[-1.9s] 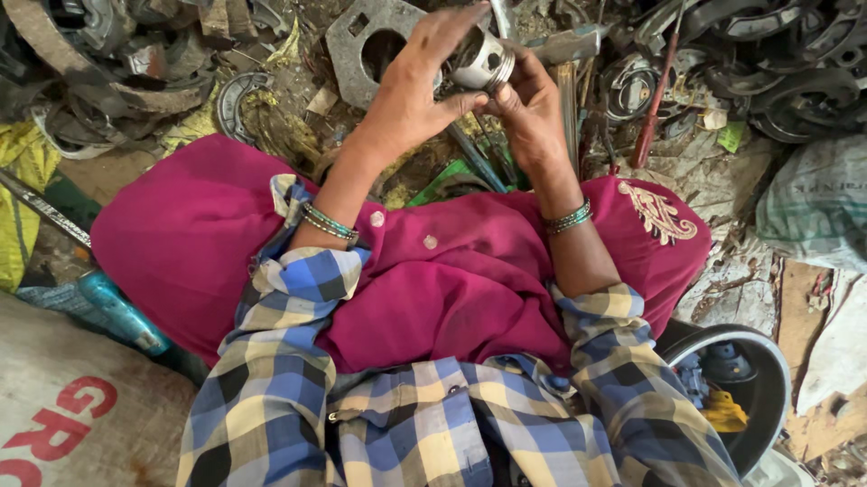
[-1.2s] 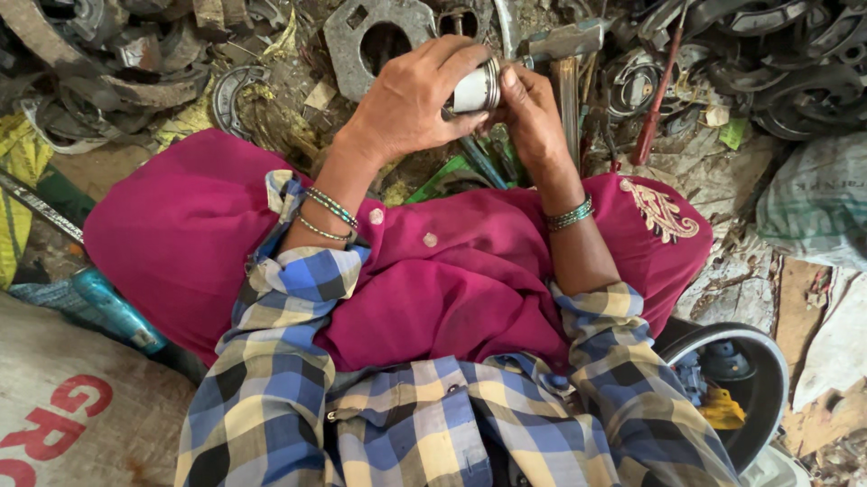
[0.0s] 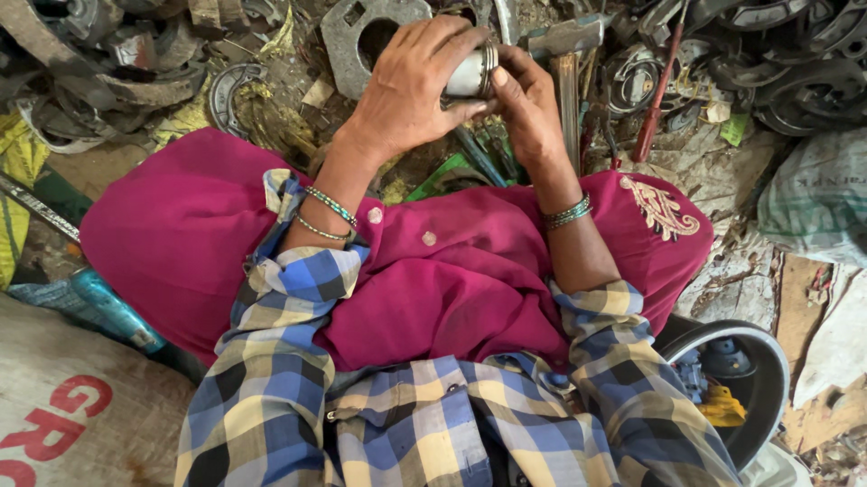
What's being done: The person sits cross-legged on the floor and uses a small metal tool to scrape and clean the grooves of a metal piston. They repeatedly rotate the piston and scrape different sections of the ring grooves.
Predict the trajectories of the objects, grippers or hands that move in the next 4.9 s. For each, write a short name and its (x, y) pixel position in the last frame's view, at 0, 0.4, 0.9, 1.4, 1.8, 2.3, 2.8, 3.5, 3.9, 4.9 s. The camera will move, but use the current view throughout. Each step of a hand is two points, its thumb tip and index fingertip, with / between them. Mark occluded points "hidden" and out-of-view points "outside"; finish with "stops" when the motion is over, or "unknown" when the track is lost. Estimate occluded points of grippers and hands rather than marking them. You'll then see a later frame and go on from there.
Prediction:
right hand: (499, 71)/(482, 52) (487, 81)/(491, 34) (480, 73)/(487, 46) (508, 58)/(484, 54) (504, 67)/(482, 43) (506, 58)/(482, 54) (500, 65)/(480, 66) (493, 74)/(487, 34) (490, 80)/(490, 29) (481, 96)/(495, 28)

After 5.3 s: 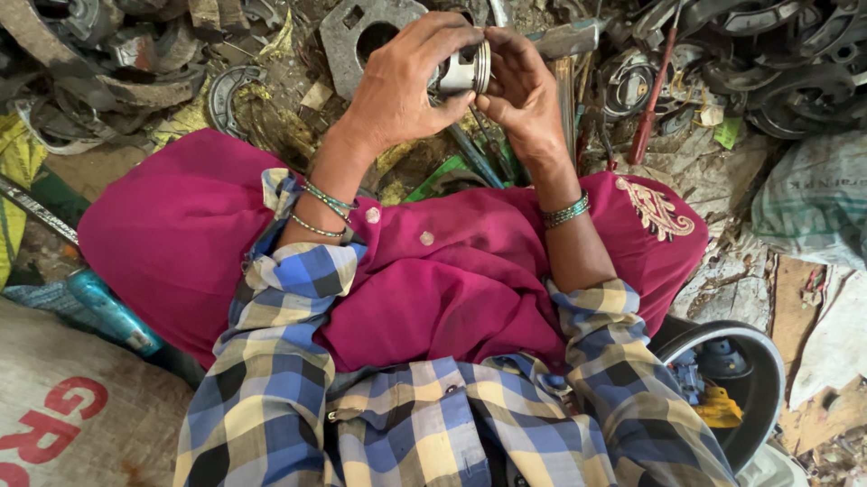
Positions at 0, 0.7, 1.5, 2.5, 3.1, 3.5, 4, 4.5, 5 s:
silver metal piston: (462, 69) (461, 65) (463, 72) (457, 72) (450, 75) (446, 82) (459, 71) (444, 37) (444, 25)
thin metal scraping tool: (488, 142) (488, 142) (488, 142) (488, 142) (488, 142) (488, 142) (480, 123) (474, 110) (473, 106)
left hand: (464, 96)/(473, 35) (477, 107)/(464, 18) (464, 105)/(469, 36) (464, 107)/(465, 44) (456, 107)/(452, 39) (444, 110)/(443, 46) (467, 106)/(460, 33) (468, 65)/(443, 11) (468, 60)/outside
right hand: (477, 104)/(493, 31) (472, 108)/(494, 38) (486, 86)/(488, 36) (479, 91)/(483, 36) (464, 100)/(475, 42) (456, 108)/(463, 53) (483, 84)/(483, 39) (479, 113)/(496, 112) (479, 112)/(488, 114)

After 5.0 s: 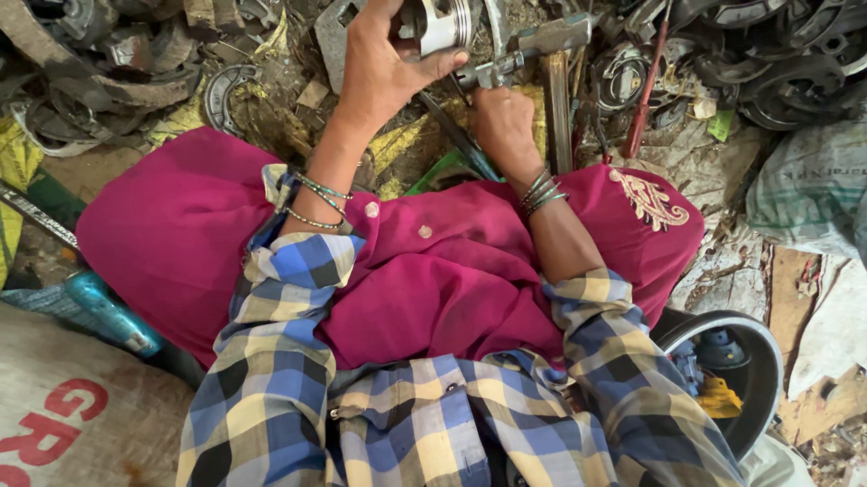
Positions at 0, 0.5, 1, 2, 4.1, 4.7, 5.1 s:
silver metal piston: (438, 23) (416, 16) (369, 11) hidden hidden hidden hidden
thin metal scraping tool: (469, 103) (482, 49) (490, 51) (462, 58) (473, 59) (472, 62) (493, 51)
left hand: (463, 57)/outside (442, 37)/(407, 1) (406, 8)/outside unknown
right hand: (474, 109)/(483, 111) (483, 76)/(489, 66) (518, 90)/(512, 64) (505, 108)/(500, 76) (498, 103)/(495, 66) (495, 104)/(494, 67) (507, 97)/(510, 57)

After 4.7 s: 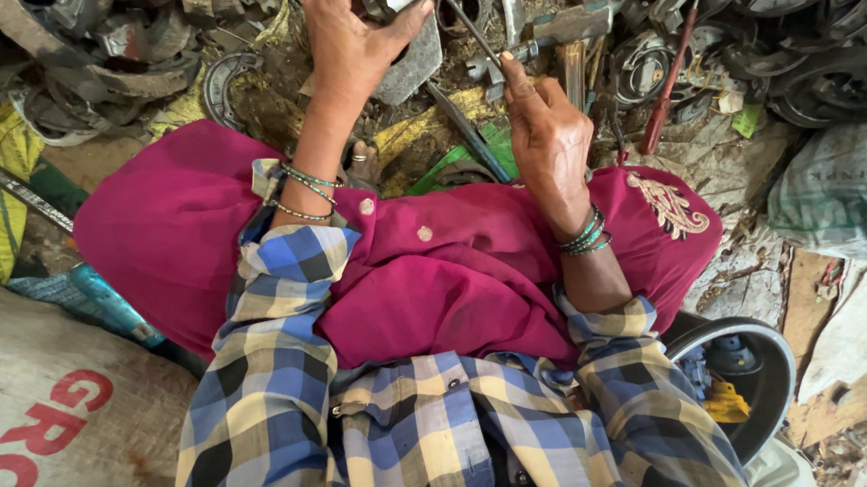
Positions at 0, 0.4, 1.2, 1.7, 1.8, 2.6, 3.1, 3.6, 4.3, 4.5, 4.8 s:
silver metal piston: hidden hidden (457, 53) (467, 76) (467, 76) (471, 74) (475, 80) (470, 67) (472, 63) (451, 47) (453, 43)
thin metal scraping tool: (488, 49) (511, 39) (494, 127) stops
right hand: (509, 94)/(510, 55) (522, 87)/(527, 44) (504, 70)/(504, 55) (496, 79)/(497, 76) (500, 79)/(501, 79) (501, 76)/(501, 76) (512, 81)/(521, 74) (516, 72)/(515, 67) (507, 58)/(515, 51) (501, 59)/(503, 56) (512, 52)/(512, 50)

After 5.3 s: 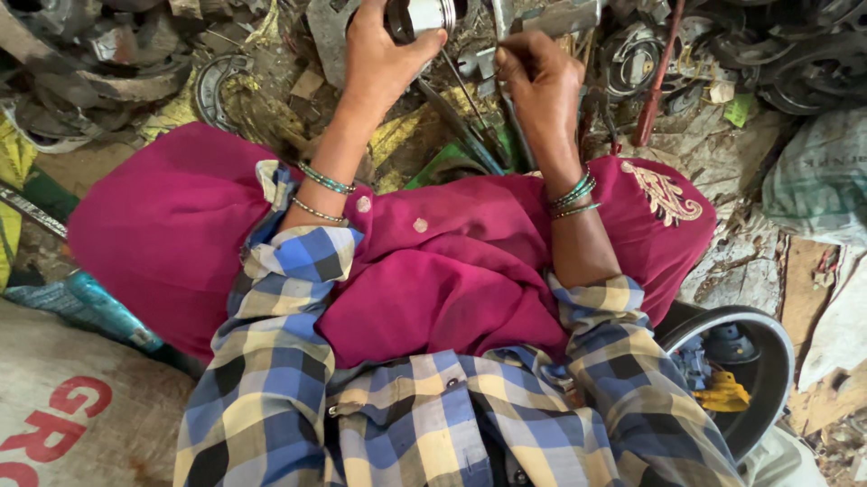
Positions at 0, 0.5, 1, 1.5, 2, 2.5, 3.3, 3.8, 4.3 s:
silver metal piston: (424, 14) outside outside (477, 48) (470, 51) (476, 56) (479, 68) (478, 78) (472, 84)
left hand: (440, 31)/outside outside outside (493, 76)/(484, 19) (483, 72)/(476, 29) (482, 90)/(483, 10) (480, 99)/(495, 37) (481, 107)/(491, 45) (481, 108)/(477, 48)
right hand: (501, 53)/(505, 47) (491, 43)/(487, 37) outside (518, 48)/(491, 26) (506, 68)/(489, 15) (504, 75)/(500, 17) (518, 63)/(491, 33) (524, 50)/(484, 52) (509, 49)/(473, 61)

